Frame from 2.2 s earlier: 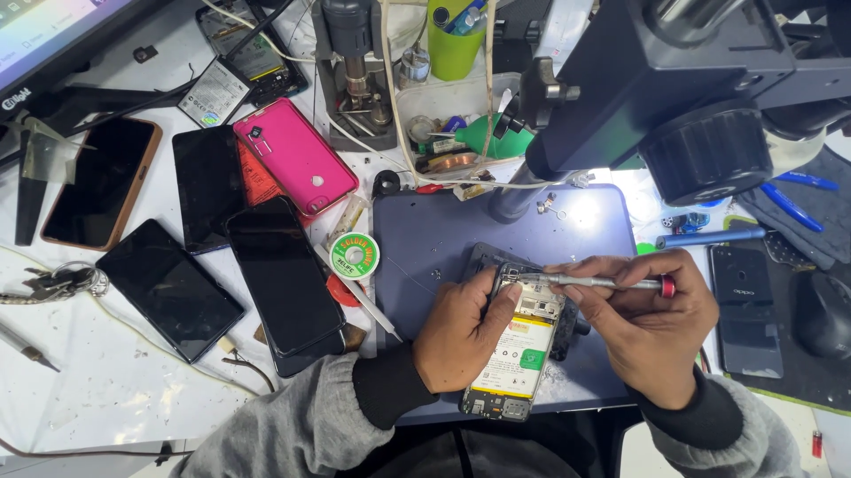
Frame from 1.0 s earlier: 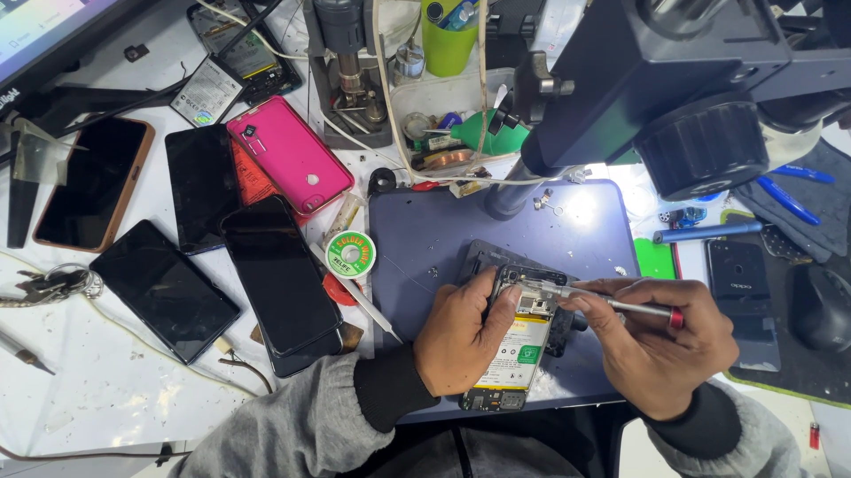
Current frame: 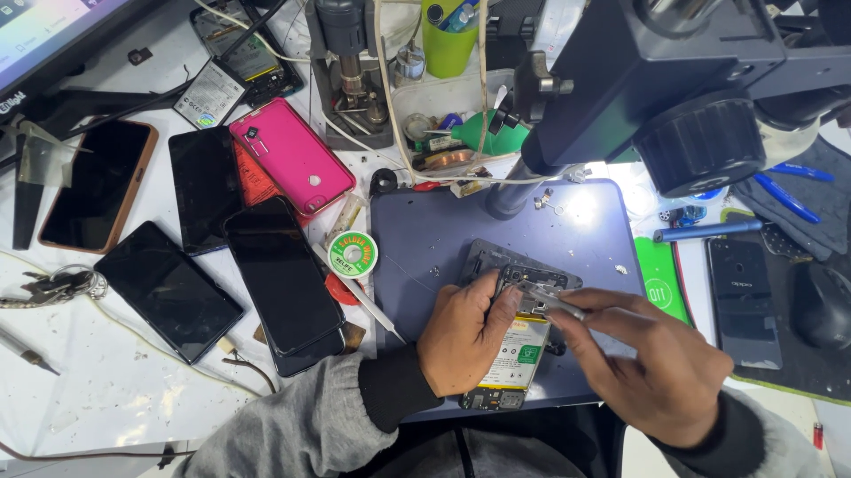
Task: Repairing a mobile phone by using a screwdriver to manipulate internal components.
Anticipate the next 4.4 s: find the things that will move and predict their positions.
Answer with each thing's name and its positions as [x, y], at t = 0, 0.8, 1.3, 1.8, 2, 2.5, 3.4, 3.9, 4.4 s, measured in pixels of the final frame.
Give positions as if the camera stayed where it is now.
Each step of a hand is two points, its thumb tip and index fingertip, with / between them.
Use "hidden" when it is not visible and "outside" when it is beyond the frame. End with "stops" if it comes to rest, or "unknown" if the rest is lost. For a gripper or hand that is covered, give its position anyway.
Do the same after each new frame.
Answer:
opened smartphone with exposed battery: [513, 343] [513, 347] [513, 348] [514, 378] [509, 378] [523, 376] [496, 320] stops
silver screwdriver with red cap: [572, 309] [557, 307] [550, 308] [503, 237] [477, 222] [551, 242] [640, 301] [633, 295] [631, 297]
left hand: [516, 289]/[512, 304] [512, 290]/[501, 314] [514, 288]/[496, 316] [538, 326]/[502, 341] [538, 329]/[497, 343] [539, 315]/[519, 325] [506, 265]/[493, 241] [505, 263]/[499, 252] [509, 267]/[501, 250]
right hand: [555, 322]/[587, 322] [575, 311]/[542, 264] [548, 324]/[545, 272] [473, 240]/[492, 228] [460, 230]/[481, 218] [521, 249]/[540, 244] [607, 294]/[639, 309] [602, 288]/[635, 301] [601, 295]/[647, 330]

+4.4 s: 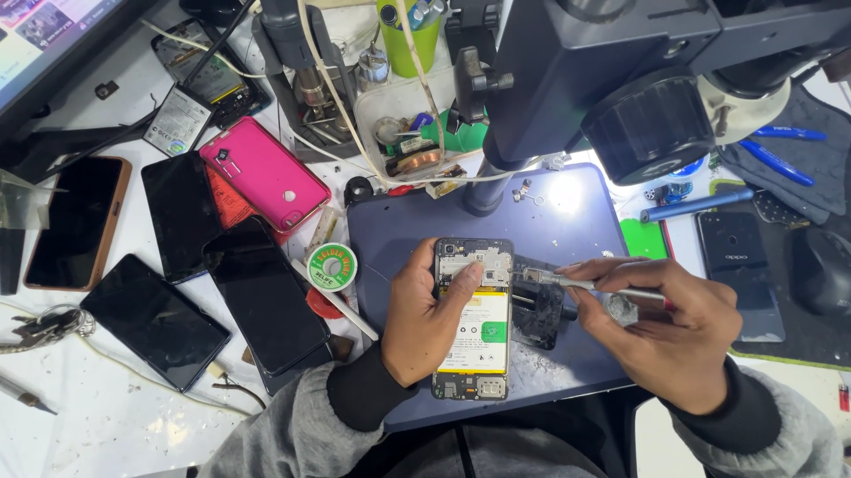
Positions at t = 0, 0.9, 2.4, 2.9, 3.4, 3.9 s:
silver screwdriver with red cap: [602, 288] [591, 313] [549, 297] [551, 294] [562, 295] [642, 285]
left hand: [479, 268]/[473, 250] [500, 276]/[469, 274] [494, 279]/[473, 267] [497, 282]/[463, 260] [494, 284]/[473, 266] [473, 264]/[461, 243]
right hand: [572, 288]/[621, 321] [570, 331]/[622, 327] [557, 319]/[557, 287] [565, 300]/[551, 259] [576, 308]/[547, 260] [576, 304]/[584, 230]

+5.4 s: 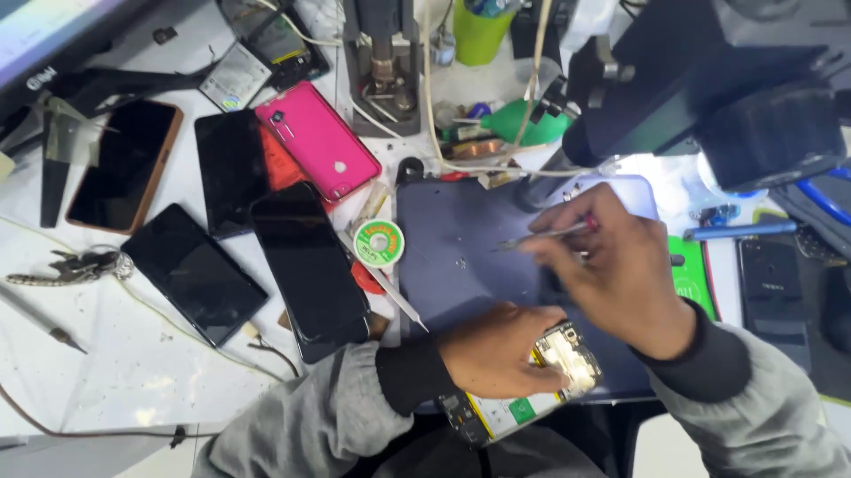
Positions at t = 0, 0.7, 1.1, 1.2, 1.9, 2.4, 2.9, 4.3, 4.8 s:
opened smartphone with exposed battery: [521, 389] [525, 388] [540, 358] [537, 349] [532, 325] stops
silver screwdriver with red cap: [545, 235] [507, 227] [667, 264] [672, 284] [649, 294] [643, 299] [647, 298] [632, 308] [632, 307]
left hand: [566, 382]/[550, 351] [564, 373]/[576, 336] [548, 278]/[567, 264] [540, 258]/[562, 265] [539, 260]/[548, 272] [539, 262]/[546, 276] [538, 261]/[544, 275] [552, 278]/[544, 280] [557, 281]/[550, 285]
right hand: [527, 243]/[557, 232] [493, 235]/[515, 225] [640, 261]/[687, 272] [643, 276]/[688, 292] [622, 292]/[673, 299] [616, 302]/[669, 311] [620, 302]/[677, 314] [647, 322]/[641, 284] [648, 324]/[634, 272]

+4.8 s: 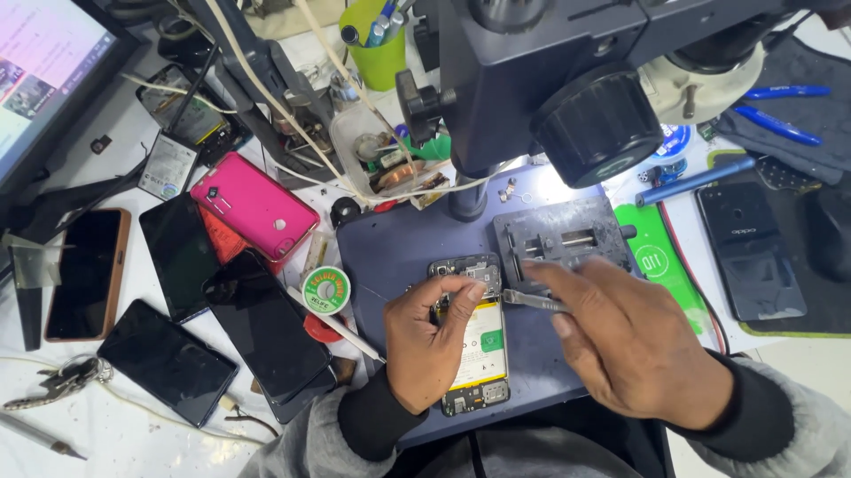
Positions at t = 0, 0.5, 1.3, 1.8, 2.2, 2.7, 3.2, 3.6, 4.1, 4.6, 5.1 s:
opened smartphone with exposed battery: [469, 337] [468, 331] [466, 345] [466, 349] [488, 323] [488, 319] [485, 330] [482, 332] [497, 337] [497, 352] [497, 367]
silver screwdriver with red cap: [540, 303] [533, 302] [569, 299] [563, 305] [578, 295] [547, 298] [529, 307] [563, 295] [550, 319] [537, 283] [416, 268]
left hand: [478, 287]/[477, 291] [476, 286]/[474, 288] [473, 285]/[477, 290] [478, 289]/[479, 291] [491, 301]/[477, 242] [496, 304]/[470, 236] [496, 315]/[473, 241] [487, 320]/[470, 244] [496, 324]/[484, 279] [511, 336]/[510, 302] [523, 341]/[460, 342]
right hand: [562, 315]/[532, 267] [546, 321]/[533, 268] [560, 318]/[587, 306] [545, 320]/[571, 301] [557, 309]/[572, 300] [545, 316]/[554, 307] [542, 326]/[531, 285] [575, 293]/[562, 255] [552, 315]/[550, 268] [495, 301]/[496, 271] [410, 281]/[420, 268]

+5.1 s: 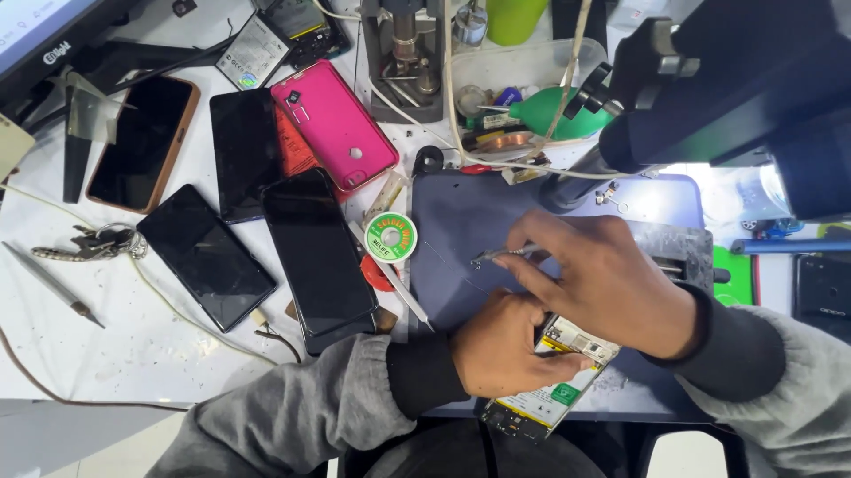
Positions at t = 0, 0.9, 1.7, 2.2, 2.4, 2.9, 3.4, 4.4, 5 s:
opened smartphone with exposed battery: [552, 373] [578, 336] [572, 340] [572, 345] [579, 349] [582, 347] [579, 349] [560, 353] [572, 365]
silver screwdriver with red cap: [519, 251] [696, 327] [688, 334] [692, 336] [721, 336] [732, 329] [731, 328] [658, 285] [706, 300]
left hand: [586, 356]/[519, 336] [578, 301]/[579, 300] [574, 304]/[579, 307] [580, 317]/[586, 310] [587, 320]/[599, 277] [587, 318]/[578, 232] [585, 321]/[584, 259] [584, 326]/[589, 279] [577, 347]/[591, 283]
right hand: [507, 262]/[522, 253] [664, 330]/[704, 340] [662, 334]/[701, 345] [663, 343]/[699, 337] [698, 334]/[736, 339] [707, 334]/[732, 342] [702, 332]/[725, 335] [694, 314]/[672, 280] [706, 309]/[679, 268]

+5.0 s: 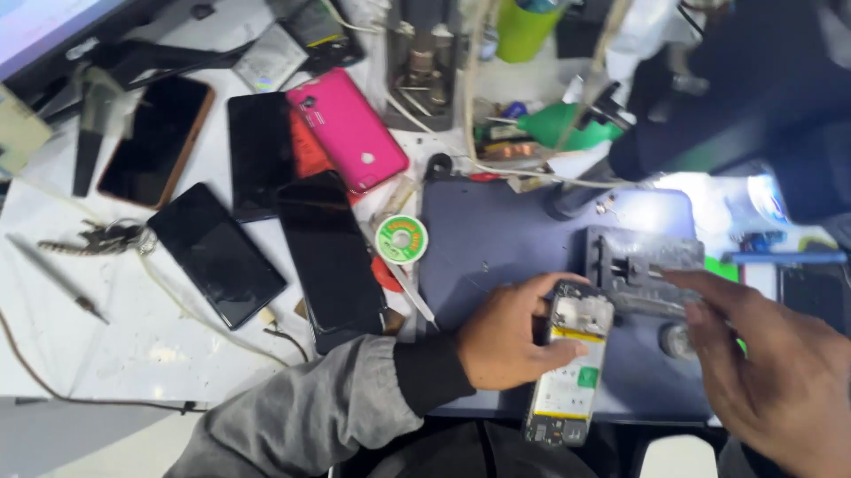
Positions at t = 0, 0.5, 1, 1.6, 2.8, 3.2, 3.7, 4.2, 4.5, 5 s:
opened smartphone with exposed battery: [569, 364] [562, 374] [556, 400] [573, 379] [568, 370] [568, 369] [568, 369] [573, 371] [587, 366] [596, 359]
silver screwdriver with red cap: [691, 299] [730, 312] [527, 266] [657, 266] [693, 340] [692, 340] [696, 344] [693, 349] [734, 342] [664, 341]
left hand: [573, 347]/[585, 286] [573, 361]/[600, 302] [576, 386]/[563, 359] [583, 338]/[592, 313] [559, 303]/[560, 313] [561, 304]/[562, 315] [559, 304]/[559, 318] [561, 303]/[561, 323] [566, 312]/[563, 335] [558, 296]/[545, 321]
right hand: [692, 307]/[666, 270] [684, 308]/[718, 294] [516, 275]/[523, 264] [651, 276]/[677, 268] [673, 349]/[700, 338] [672, 350]/[699, 343] [676, 356]/[700, 345] [685, 362]/[704, 350] [721, 365]/[732, 351] [665, 360]/[675, 351]

